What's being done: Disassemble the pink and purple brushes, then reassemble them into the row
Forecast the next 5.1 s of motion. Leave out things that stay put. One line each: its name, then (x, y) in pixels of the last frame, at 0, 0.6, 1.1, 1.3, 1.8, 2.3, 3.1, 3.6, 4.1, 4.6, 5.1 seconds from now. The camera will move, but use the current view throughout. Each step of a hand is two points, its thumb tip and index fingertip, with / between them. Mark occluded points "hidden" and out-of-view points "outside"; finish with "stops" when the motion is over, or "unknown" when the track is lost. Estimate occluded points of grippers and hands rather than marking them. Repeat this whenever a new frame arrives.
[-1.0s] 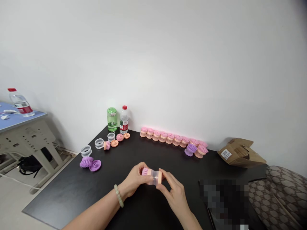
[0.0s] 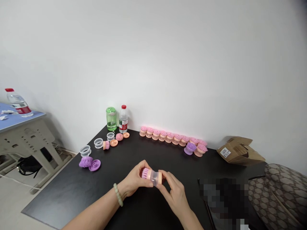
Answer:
pink brush with clear body and peach cap: (152, 176) (154, 177) (155, 179) (161, 185) (153, 176) (151, 172) (154, 180) (150, 174) (177, 152) (181, 148) (181, 147)
left hand: (156, 186)/(149, 173) (156, 184)/(154, 174) (156, 182)/(157, 177) (154, 185)/(163, 190) (154, 178)/(155, 174) (153, 177)/(150, 168) (149, 181)/(157, 178) (150, 181)/(150, 163) (148, 180)/(152, 162) (133, 162)/(134, 149) (121, 152)/(120, 144)
right hand: (158, 182)/(158, 174) (167, 170)/(157, 169) (161, 170)/(157, 184) (161, 169)/(157, 190) (154, 179)/(152, 173) (157, 174)/(155, 169) (160, 168)/(153, 184) (154, 181)/(152, 168) (174, 153)/(176, 153) (176, 150)/(180, 153) (165, 165)/(167, 165)

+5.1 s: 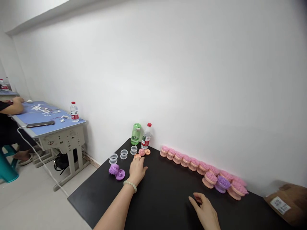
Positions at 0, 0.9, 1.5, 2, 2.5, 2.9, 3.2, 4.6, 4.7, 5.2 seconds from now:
pink brush head: (131, 156) (131, 156) (178, 193) (189, 203) (189, 198) (187, 204) (188, 207) (192, 209) (193, 212) (189, 212)
clear plastic brush body: (124, 154) (145, 169) (169, 189) (169, 189) (178, 201) (176, 199) (177, 199) (182, 201) (183, 202) (181, 201)
left hand: (144, 166)/(144, 158) (142, 172)/(143, 167) (168, 195)/(170, 187) (171, 199)/(171, 187) (185, 218)/(180, 198) (187, 218)/(180, 197) (188, 215)/(182, 197) (185, 207)/(182, 197) (186, 214)/(185, 195) (184, 210)/(182, 192)
right hand: (191, 196)/(194, 196) (176, 203)/(174, 195) (178, 201)/(177, 187) (189, 204)/(189, 189) (192, 201)/(192, 195) (185, 207)/(188, 190) (185, 211)/(185, 193) (190, 199)/(186, 200) stops

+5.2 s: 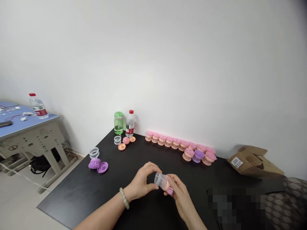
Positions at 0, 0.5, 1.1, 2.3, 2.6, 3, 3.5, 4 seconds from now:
pink brush head: (169, 188) (168, 185) (166, 181) (147, 165) (151, 172) (150, 176) (151, 181) (150, 175)
clear plastic brush body: (161, 181) (159, 183) (158, 180) (155, 171) (159, 179) (159, 179) (158, 182) (158, 177)
peach brush cap: (122, 146) (122, 146) hidden (160, 181) (164, 182) (164, 181) (164, 183) (164, 178)
left hand: (162, 189)/(161, 173) (163, 187)/(160, 179) (134, 160)/(134, 155) (154, 174)/(149, 162) (159, 184)/(154, 170) (161, 188)/(157, 173) (158, 176)/(157, 178) (162, 189)/(158, 173)
right hand: (168, 176)/(164, 179) (165, 178)/(164, 180) (163, 183)/(165, 176) (162, 186)/(157, 175) (163, 186)/(164, 169) (162, 187)/(164, 173) (166, 188)/(161, 177) (165, 183)/(163, 170)

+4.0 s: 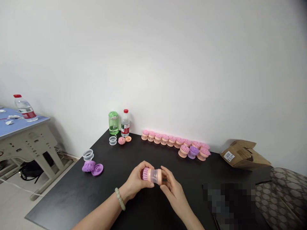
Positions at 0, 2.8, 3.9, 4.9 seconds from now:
pink brush head: (147, 174) (177, 145) stops
clear plastic brush body: (154, 176) (175, 148) stops
peach brush cap: (160, 177) (174, 151) stops
pink brush head: (121, 141) hidden (162, 172) (157, 185)
clear plastic brush body: (113, 141) (124, 152) (141, 167) (146, 180)
left hand: (158, 188)/(154, 172) (144, 165)/(140, 153) (144, 175)/(146, 161) (155, 191)/(154, 177)
right hand: (161, 181)/(159, 168) (161, 176)/(163, 169) (160, 174)/(162, 167) (155, 190)/(157, 178)

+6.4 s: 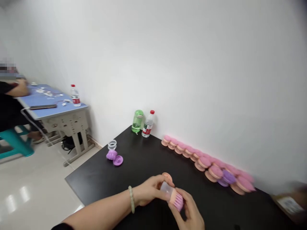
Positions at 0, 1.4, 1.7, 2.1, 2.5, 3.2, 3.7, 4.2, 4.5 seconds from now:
pink brush head: (177, 200) (182, 199) (179, 200) (167, 179) (155, 169) (157, 171) (161, 177) (158, 177) (160, 180)
clear plastic brush body: (166, 191) (173, 194) (169, 197) (165, 186) (164, 176) (168, 176) (172, 185) (168, 184) (167, 187)
peach brush cap: (167, 178) (167, 178) (167, 178) (167, 178) (167, 179) (187, 186) (175, 189) (172, 188) (172, 194)
left hand: (174, 203)/(173, 188) (180, 213)/(179, 186) (175, 203)/(169, 193) (170, 195)/(168, 178) (164, 182)/(158, 165) (166, 179)/(161, 169) (170, 192)/(165, 177) (169, 191)/(164, 179) (169, 188)/(164, 184)
right hand: (173, 203)/(175, 193) (178, 198)/(181, 189) (175, 203)/(180, 188) (175, 193)/(178, 182) (165, 181)/(166, 173) (184, 190)/(186, 178) (173, 194)/(176, 182) (173, 194)/(174, 181) (174, 199)/(169, 189)

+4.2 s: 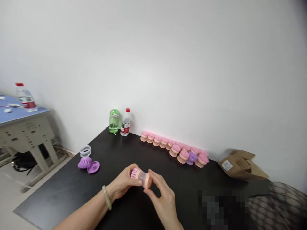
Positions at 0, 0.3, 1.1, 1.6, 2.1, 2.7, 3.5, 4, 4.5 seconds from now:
pink brush head: (136, 174) (138, 176) (139, 176) (144, 177) (165, 149) (167, 147) (169, 147) (170, 149) (170, 149)
clear plastic brush body: (143, 178) (142, 182) (146, 181) (157, 162) (163, 152) (167, 152) stops
peach brush cap: (148, 181) (147, 187) (150, 182) (148, 184) (162, 154) (166, 154) stops
purple brush head: (85, 163) (85, 163) (85, 163) (85, 163) (85, 163) (85, 163) (85, 163) (85, 163) (100, 168)
clear plastic brush body: (85, 151) (85, 151) (85, 151) (85, 151) (85, 151) (85, 151) (85, 151) (85, 151) (105, 151)
left hand: (146, 185)/(142, 175) (146, 182)/(142, 179) (144, 187)/(142, 173) (139, 184)/(148, 168) (138, 184)/(145, 164) (138, 183)/(146, 165) (137, 181)/(146, 164) (126, 166)/(127, 149) (113, 160)/(107, 155)
right hand: (150, 186)/(150, 174) (151, 191)/(145, 182) (151, 180)/(147, 176) (147, 185)/(145, 180) (165, 152)/(165, 152) (179, 151)/(176, 146) (163, 155)/(158, 151) (155, 178)/(150, 171) (150, 190)/(146, 183)

